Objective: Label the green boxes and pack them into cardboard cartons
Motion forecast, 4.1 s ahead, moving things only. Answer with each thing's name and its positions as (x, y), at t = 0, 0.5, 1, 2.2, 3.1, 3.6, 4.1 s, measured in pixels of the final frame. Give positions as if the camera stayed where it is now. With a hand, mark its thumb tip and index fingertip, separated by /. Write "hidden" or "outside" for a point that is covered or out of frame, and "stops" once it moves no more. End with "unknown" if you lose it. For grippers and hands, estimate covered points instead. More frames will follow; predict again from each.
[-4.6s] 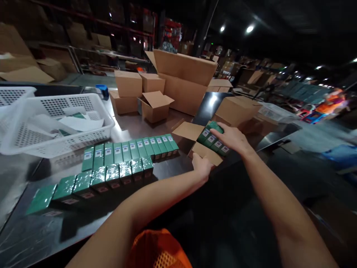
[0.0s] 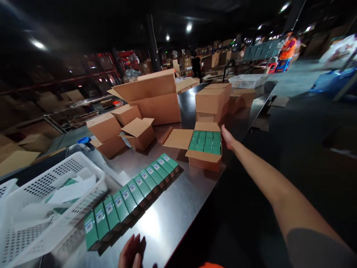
small cardboard carton: (205, 150) (203, 157) (206, 155) (207, 158) (209, 160) hidden hidden
right hand: (222, 122)/(208, 130) (216, 149)/(217, 139) unknown

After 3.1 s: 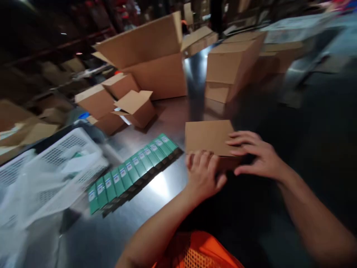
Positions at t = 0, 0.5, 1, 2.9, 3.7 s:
small cardboard carton: (212, 144) hidden hidden (228, 106) (228, 106)
small cardboard carton: (136, 109) (136, 109) (136, 109) (170, 113) (193, 116)
left hand: (224, 170)/(218, 157) (148, 204)/(141, 192) (43, 222)/(36, 217) (86, 201)/(89, 193) (91, 201)/(92, 195)

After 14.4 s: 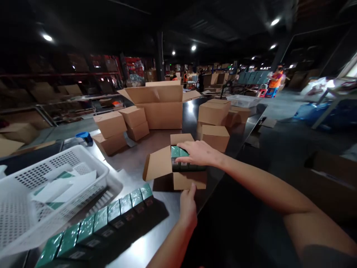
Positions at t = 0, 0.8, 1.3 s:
small cardboard carton: (184, 171) (165, 169) (165, 169)
bunch of four green boxes: (187, 159) (171, 166) (179, 165)
row of eight green boxes: (102, 225) (102, 225) (105, 218)
left hand: (194, 180)/(197, 182) outside (40, 262)/(59, 263)
right hand: (175, 160)/(177, 148) (166, 176)/(165, 152) (112, 222)/(116, 198)

